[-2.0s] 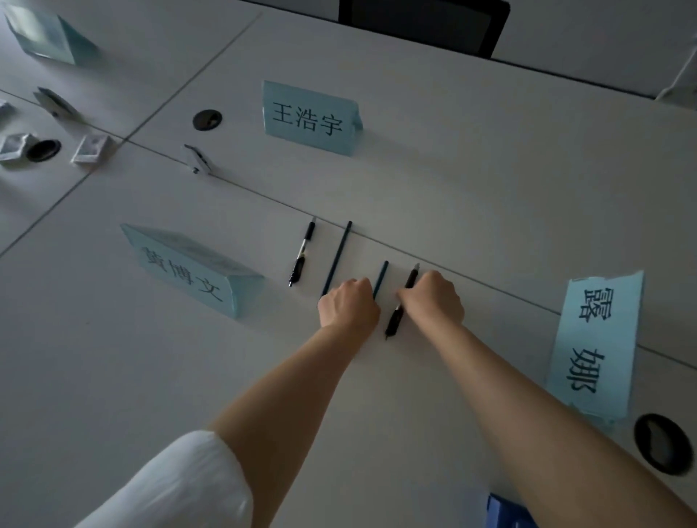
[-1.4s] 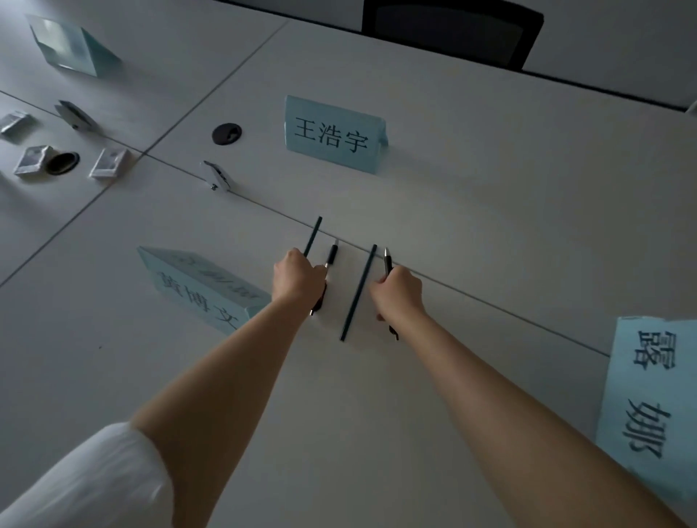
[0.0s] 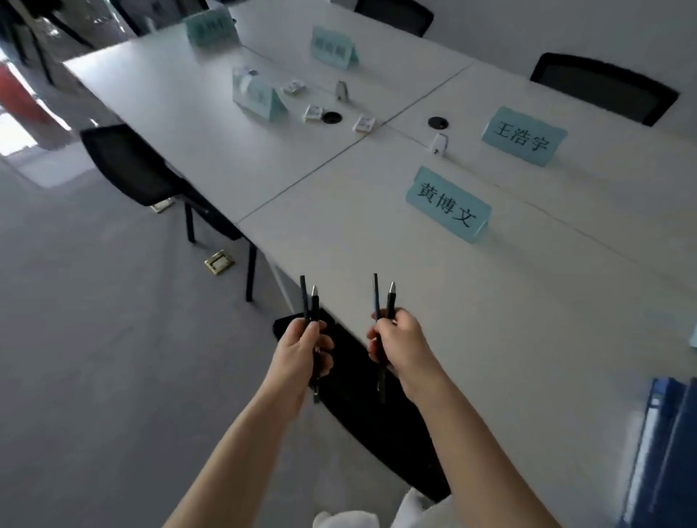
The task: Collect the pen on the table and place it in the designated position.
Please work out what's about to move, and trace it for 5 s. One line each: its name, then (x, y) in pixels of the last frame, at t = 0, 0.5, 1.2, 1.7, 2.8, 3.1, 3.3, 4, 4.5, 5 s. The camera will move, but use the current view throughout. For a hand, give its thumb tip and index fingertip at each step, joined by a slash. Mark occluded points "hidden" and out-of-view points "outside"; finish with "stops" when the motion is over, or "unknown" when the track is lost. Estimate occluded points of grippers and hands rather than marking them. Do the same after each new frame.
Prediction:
black pen with clear barrel: (315, 337) (157, 362) (173, 203) (215, 141) (313, 104) (318, 107) (316, 95) (245, 47) (246, 64) (233, 49)
black pen: (388, 332) (277, 333) (271, 185) (290, 167) hidden hidden hidden hidden (298, 79) (295, 65)
dark blue pencil: (308, 332) (147, 366) (173, 200) (214, 140) (315, 102) (316, 102) (315, 90) (242, 43) (244, 60) (231, 45)
dark blue pencil: (379, 335) (259, 332) (257, 177) (284, 149) (367, 99) (366, 103) (363, 99) (291, 59) (291, 68) (287, 52)
yellow tissue pack: (314, 113) (314, 113) (314, 113) (314, 113) (317, 110) (317, 114) (317, 101) (247, 56) (248, 72) (236, 57)
pink tissue pack: (365, 124) (365, 124) (365, 124) (365, 124) (363, 122) (364, 125) (363, 122) (294, 77) (296, 88) (293, 72)
green tissue pack: (294, 87) (294, 87) (294, 87) (294, 87) (294, 87) (294, 87) (294, 87) (294, 87) (289, 88) (285, 72)
left hand: (316, 326)/(327, 332) (153, 358)/(160, 359) (181, 191)/(185, 198) (225, 142)/(214, 135) (325, 105)/(302, 103) (323, 110)/(305, 105) (321, 98)/(308, 96) (249, 55)/(237, 51) (250, 72)/(238, 63) (237, 54)/(226, 55)
right hand: (382, 323)/(371, 321) (273, 326)/(263, 317) (259, 177)/(260, 176) (291, 154)/(286, 154) (356, 112)/(376, 121) (351, 121)/(377, 123) (351, 118)/(373, 121) (284, 63)/(297, 84) (288, 81)/(304, 87) (281, 62)/(299, 75)

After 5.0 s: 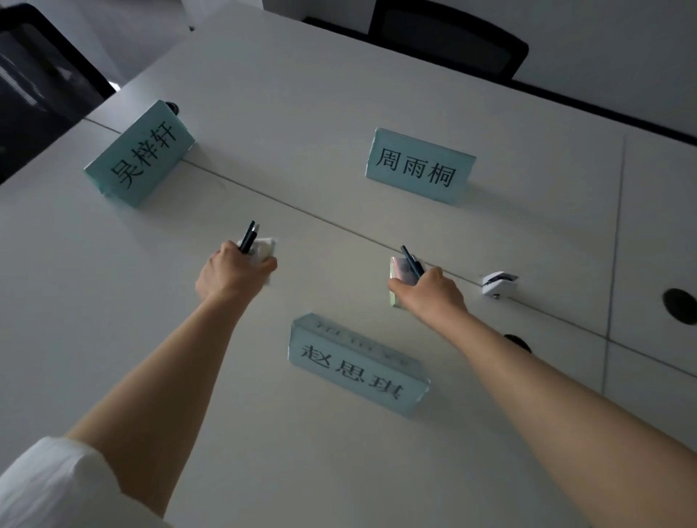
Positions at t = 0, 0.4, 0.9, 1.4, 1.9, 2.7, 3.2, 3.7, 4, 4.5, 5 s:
black pen with clear barrel: (249, 241) (293, 300) outside outside outside outside outside outside outside outside outside
black pen: (419, 270) (470, 348) outside outside hidden hidden outside outside outside outside outside
dark blue pencil: (246, 237) (292, 304) outside outside hidden hidden outside outside outside outside outside
dark blue pencil: (413, 263) (477, 355) outside hidden hidden hidden hidden outside outside outside outside
yellow tissue pack: (260, 253) (312, 317) outside outside outside hidden outside outside outside outside outside
pink tissue pack: (405, 272) (457, 353) outside outside hidden hidden outside outside outside outside outside
blue tissue pack: (268, 259) (325, 318) outside outside hidden hidden outside outside outside outside outside
green tissue pack: (395, 283) (443, 362) outside outside hidden hidden outside outside outside outside outside
left hand: (270, 258)/(239, 259) (330, 331)/(300, 335) outside outside unknown
right hand: (393, 274)/(425, 281) (448, 363)/(468, 371) outside unknown

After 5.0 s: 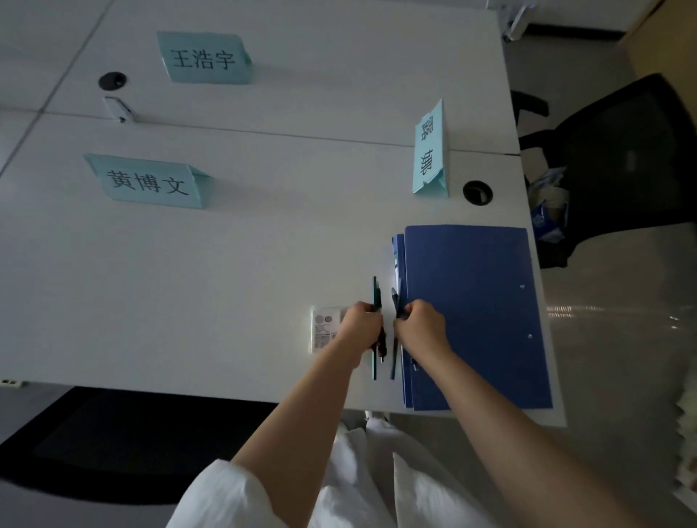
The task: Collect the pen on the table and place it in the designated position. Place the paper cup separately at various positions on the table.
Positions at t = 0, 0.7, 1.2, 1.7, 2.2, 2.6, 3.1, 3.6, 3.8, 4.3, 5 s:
dark blue pencil: (375, 328) (395, 324) hidden hidden hidden hidden hidden hidden hidden hidden hidden
dark blue pencil: (394, 340) (401, 326) hidden hidden hidden hidden hidden hidden hidden hidden hidden
stack of brown paper cups: (538, 196) (538, 196) (538, 196) (538, 196) (538, 196) (532, 191) (514, 209) (521, 190) (546, 172) (644, 168) outside
left hand: (377, 319)/(382, 316) (438, 335)/(439, 327) (629, 359)/(645, 352) (609, 281)/(607, 272) (580, 199)/(553, 197) (541, 199)/(512, 206) (522, 225)/(495, 214) (539, 198)/(504, 193) (568, 171)/(528, 168) (676, 140)/(619, 164) outside
right hand: (402, 321)/(403, 319) (506, 326)/(497, 316) (679, 339)/(667, 333) (661, 234)/(648, 230) (599, 168)/(587, 169) (539, 167)/(528, 169) (524, 187)/(514, 188) (533, 175)/(512, 173) (558, 163)/(535, 158) (673, 163)/(648, 168) outside

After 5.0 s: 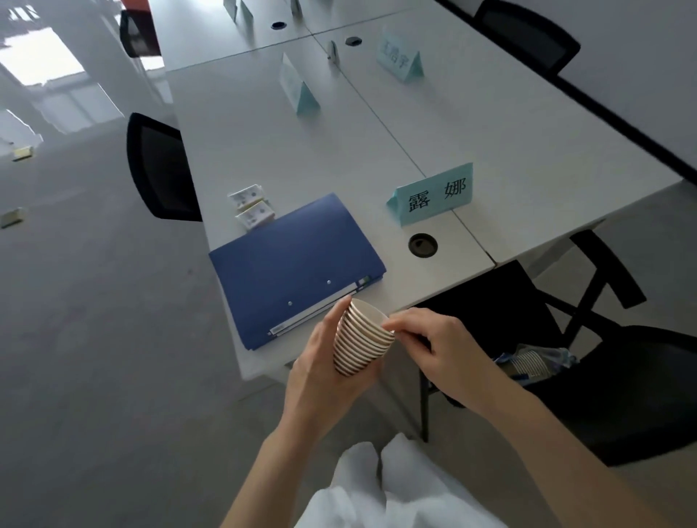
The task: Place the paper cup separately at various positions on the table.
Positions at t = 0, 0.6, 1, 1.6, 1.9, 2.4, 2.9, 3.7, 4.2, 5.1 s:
stack of brown paper cups: (351, 351) (361, 331) (341, 310) (334, 296) (310, 298) (177, 334) (79, 351) (72, 185) (93, 139) (118, 103)
brown paper cup: (369, 320) (389, 297) (454, 247) (461, 235) (467, 238) (467, 238) hidden hidden hidden hidden
brown paper cup: hidden hidden hidden hidden hidden (132, 297) outside (98, 120) (157, 106) (174, 90)
left hand: (387, 362)/(348, 297) (393, 344)/(368, 278) (375, 304)/(344, 255) (362, 268)/(326, 232) (333, 276)/(291, 241) (170, 328)/(137, 294) (37, 343)/(23, 306) (38, 155)/(32, 132) (53, 111)/(59, 87) (83, 68)/(96, 50)
right hand: (395, 334)/(379, 321) (408, 310)/(402, 302) (464, 245)/(465, 245) (457, 233)/(468, 221) (362, 228)/(355, 221) (160, 307)/(145, 304) (28, 323)/(28, 313) (122, 124)/(123, 121) (173, 119)/(160, 113) (97, 54)/(98, 53)

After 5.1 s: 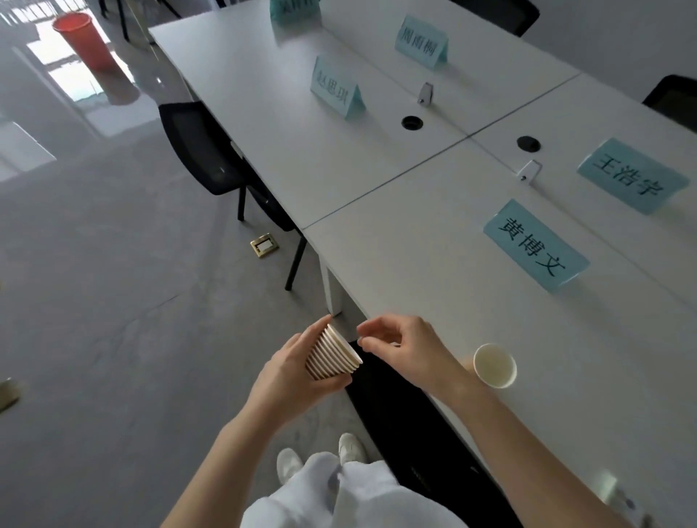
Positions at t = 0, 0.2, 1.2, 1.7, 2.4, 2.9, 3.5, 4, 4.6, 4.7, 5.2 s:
stack of brown paper cups: (327, 358) (300, 339) (167, 166) (175, 101) (171, 88) (96, 71) (43, 58) outside outside outside outside
brown paper cup: hidden hidden (205, 184) (253, 116) (295, 141) (295, 141) (295, 141) hidden hidden hidden hidden
brown paper cup: hidden hidden hidden hidden hidden (116, 80) (67, 56) outside outside outside outside
left hand: (349, 381)/(331, 313) (321, 361)/(307, 300) (176, 177)/(181, 147) (186, 110)/(181, 85) (183, 97)/(178, 72) (107, 78)/(107, 55) (51, 62)/(52, 52) outside outside outside outside
right hand: (363, 341)/(357, 332) (321, 334)/(309, 321) (182, 161)/(178, 155) (241, 92)/(244, 87) (228, 87)/(230, 87) (109, 71)/(103, 69) (59, 43)/(65, 44) outside outside outside outside

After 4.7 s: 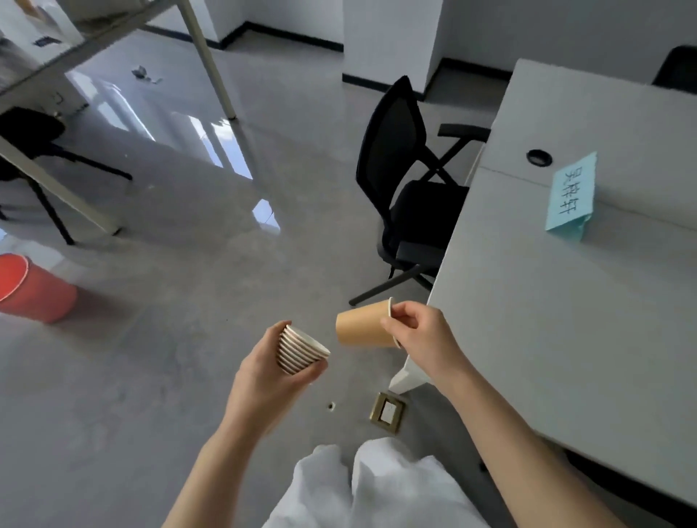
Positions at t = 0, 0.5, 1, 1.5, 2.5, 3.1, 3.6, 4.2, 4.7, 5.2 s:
stack of brown paper cups: (294, 354) (340, 227) (383, 164) (377, 139) (321, 37) outside outside outside outside outside
brown paper cup: (367, 324) (458, 237) (506, 218) (505, 223) (505, 223) hidden hidden hidden hidden hidden
brown paper cup: hidden hidden hidden hidden (342, 36) outside outside outside outside (673, 10)
left hand: (324, 363)/(295, 322) (361, 240)/(350, 207) (398, 175)/(392, 148) (389, 152)/(390, 126) (324, 49)/(336, 34) outside outside outside outside outside
right hand: (385, 317)/(384, 314) (470, 232)/(469, 236) (500, 213)/(498, 217) (425, 133)/(424, 137) (347, 40)/(350, 39) outside outside outside outside (672, 7)/(671, 12)

